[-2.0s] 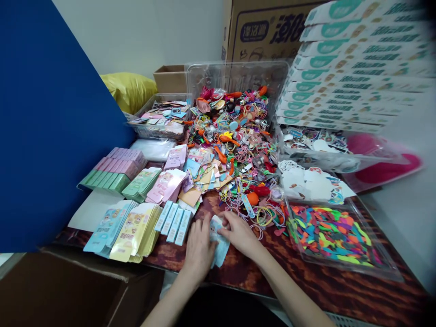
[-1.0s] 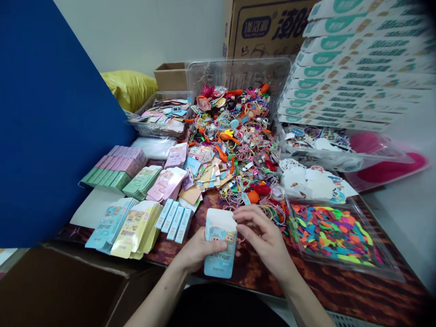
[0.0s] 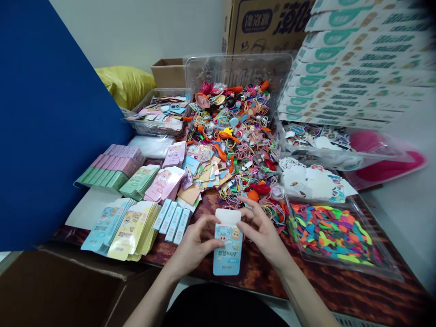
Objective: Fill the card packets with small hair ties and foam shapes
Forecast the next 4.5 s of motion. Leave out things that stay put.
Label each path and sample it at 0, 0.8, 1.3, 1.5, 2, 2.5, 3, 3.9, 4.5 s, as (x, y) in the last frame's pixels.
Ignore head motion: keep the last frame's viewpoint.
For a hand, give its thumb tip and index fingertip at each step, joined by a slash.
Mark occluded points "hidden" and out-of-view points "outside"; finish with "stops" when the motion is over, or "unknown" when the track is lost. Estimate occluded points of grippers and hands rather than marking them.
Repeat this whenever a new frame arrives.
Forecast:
light blue card packet: (228, 244) (232, 248) (228, 250) (230, 252) (225, 253) (226, 259) (226, 261) (227, 260) (225, 252)
left hand: (225, 244)/(220, 226) (229, 245)/(223, 231) (228, 242)/(225, 216) (228, 243)/(225, 216) (224, 242)/(225, 221) (226, 245)/(230, 222) (227, 249)/(230, 224) (228, 246)/(228, 221) (224, 237)/(223, 219)
right hand: (238, 221)/(235, 210) (239, 226)/(239, 218) (233, 225)/(235, 228) (232, 221)/(236, 224) (233, 231)/(226, 231) (232, 230)/(236, 235) (233, 231)/(236, 238) (232, 228)/(228, 234) (236, 229)/(228, 224)

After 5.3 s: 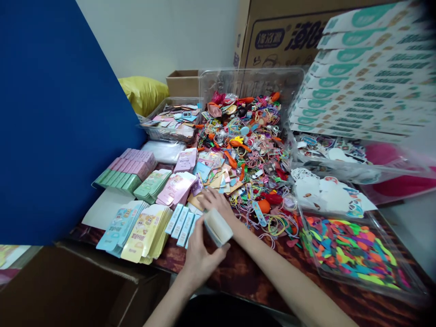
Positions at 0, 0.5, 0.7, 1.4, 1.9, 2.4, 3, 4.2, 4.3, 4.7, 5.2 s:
light blue card packet: (217, 228) (228, 231) (230, 228) (233, 234) (236, 234) (232, 233) (232, 235) (232, 234) (234, 233) (236, 232) (238, 232)
pink Hello Kitty card: hidden (245, 197) (253, 224) (250, 231) (240, 230) (235, 229) (237, 231) (236, 230) (238, 229) (241, 229) (243, 229)
green charm hair tie: hidden hidden hidden hidden hidden (259, 193) (274, 215) (271, 223) (273, 223) (283, 221) (283, 215)
left hand: (225, 243)/(211, 217) (219, 245)/(219, 216) (225, 240)/(222, 214) (226, 247)/(228, 220) (232, 249)/(233, 221) (231, 251)/(229, 220) (232, 252)/(229, 221) (232, 251)/(229, 220) (233, 251)/(230, 220) (236, 250)/(232, 219) (237, 250)/(235, 222)
right hand: (203, 207)/(198, 202) (250, 193)/(249, 186) (260, 214)/(258, 205) (257, 228)/(248, 221) (249, 202)/(246, 200) (263, 191)/(260, 196) (261, 209)/(265, 213) (273, 216)/(268, 217) (273, 214)/(269, 215) (276, 209)/(277, 217) (276, 202)/(277, 212)

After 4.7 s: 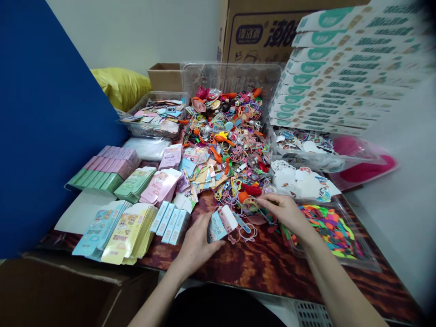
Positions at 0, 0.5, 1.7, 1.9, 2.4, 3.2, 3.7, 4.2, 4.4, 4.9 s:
green charm hair tie: (262, 210) (262, 204) (237, 213) (234, 215) hidden hidden hidden hidden hidden hidden
small white cutout sticker: hidden hidden hidden hidden hidden (300, 191) (317, 220) (300, 221) (300, 220) (303, 228)
right hand: (256, 199)/(257, 206) (255, 192)/(257, 201) (236, 215)/(227, 211) (230, 218)/(222, 213) (225, 219)/(223, 225) (300, 189)/(303, 193) (322, 211)/(328, 217) (296, 211)/(296, 211) (298, 210)/(299, 214) (296, 215)/(298, 219)

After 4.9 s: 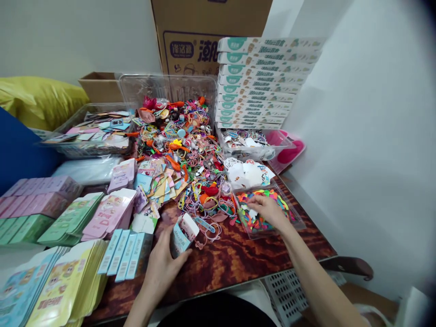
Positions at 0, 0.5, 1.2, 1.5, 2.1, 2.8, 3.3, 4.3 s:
light blue card packet: (183, 235) (183, 234) (192, 236) (190, 240) (179, 233) (197, 244) (192, 246) (192, 255)
small white cutout sticker: (253, 213) (256, 209) (244, 216) (199, 240) hidden hidden hidden hidden
yellow-green foam shape: (245, 207) (252, 198) (238, 203) (194, 235) hidden hidden hidden hidden
left hand: (186, 246)/(176, 224) (186, 246)/(177, 223) (191, 250)/(185, 225) (188, 251)/(186, 227) (187, 241)/(175, 223) (190, 244)/(189, 228) (185, 247)/(184, 230) (185, 253)/(180, 228)
right hand: (246, 204)/(249, 207) (251, 199)/(256, 203) (236, 204)/(240, 206) (195, 228)/(196, 237) (186, 232)/(183, 236) (198, 224)/(198, 226) (197, 228)/(200, 232) (193, 233)/(193, 240)

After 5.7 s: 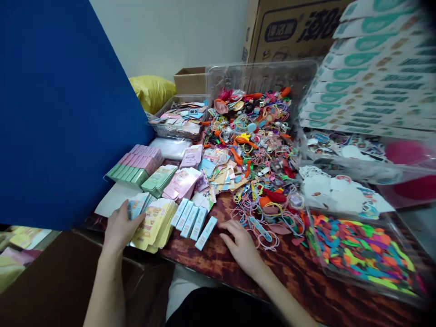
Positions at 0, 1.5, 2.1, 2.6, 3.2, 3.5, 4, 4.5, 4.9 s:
light blue card packet: (137, 205) (243, 248) (252, 239) (254, 250) (254, 250) (253, 253) (250, 257) (250, 259) (250, 262)
left hand: (143, 211)/(127, 200) (251, 246)/(251, 238) (247, 238)/(240, 217) (245, 243)/(243, 224) (246, 246)/(242, 235) (244, 246)/(242, 220) (244, 246)/(243, 218) (245, 247)/(246, 223) (244, 248)/(245, 222)
right hand: (224, 233)/(218, 231) (250, 231)/(244, 228) (260, 223)/(265, 220) (260, 228)/(262, 210) (262, 233)/(257, 224) (261, 241)/(258, 240) (254, 233)/(253, 237) (252, 230)/(251, 236) (256, 238)/(249, 242)

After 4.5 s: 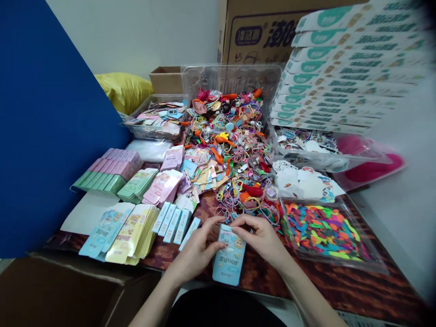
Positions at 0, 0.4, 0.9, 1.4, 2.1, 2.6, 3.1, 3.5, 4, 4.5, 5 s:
light blue card packet: (229, 255) (229, 258) (227, 251) (197, 216) (233, 244) (224, 228) (224, 233) (225, 232) (226, 232) (220, 229) (228, 230)
white and green card: hidden hidden hidden hidden (224, 186) (250, 223) (234, 225) (231, 224) (228, 226) (222, 222) (230, 227)
pale purple hair tie: hidden hidden hidden hidden hidden hidden hidden hidden (239, 185) (272, 193) (273, 207)
long light blue hair tie charm: hidden hidden hidden hidden (242, 223) (242, 223) (242, 223) (242, 223) (242, 223) (242, 223) (259, 207)
left hand: (226, 244)/(227, 219) (225, 245)/(226, 219) (224, 236)/(228, 223) (212, 225)/(196, 202) (226, 259)/(228, 223) (222, 241)/(222, 211) (223, 246)/(223, 218) (222, 243)/(222, 216) (223, 246)/(220, 218) (224, 241)/(216, 216) (223, 244)/(222, 218)
right hand: (231, 226)/(231, 232) (235, 234)/(229, 238) (235, 231)/(227, 227) (206, 204)/(207, 209) (233, 185)/(231, 180) (255, 207)/(248, 209) (239, 216)/(234, 204) (231, 225)/(226, 212) (236, 187)/(239, 194) (269, 186)/(268, 193) (259, 212)/(262, 219)

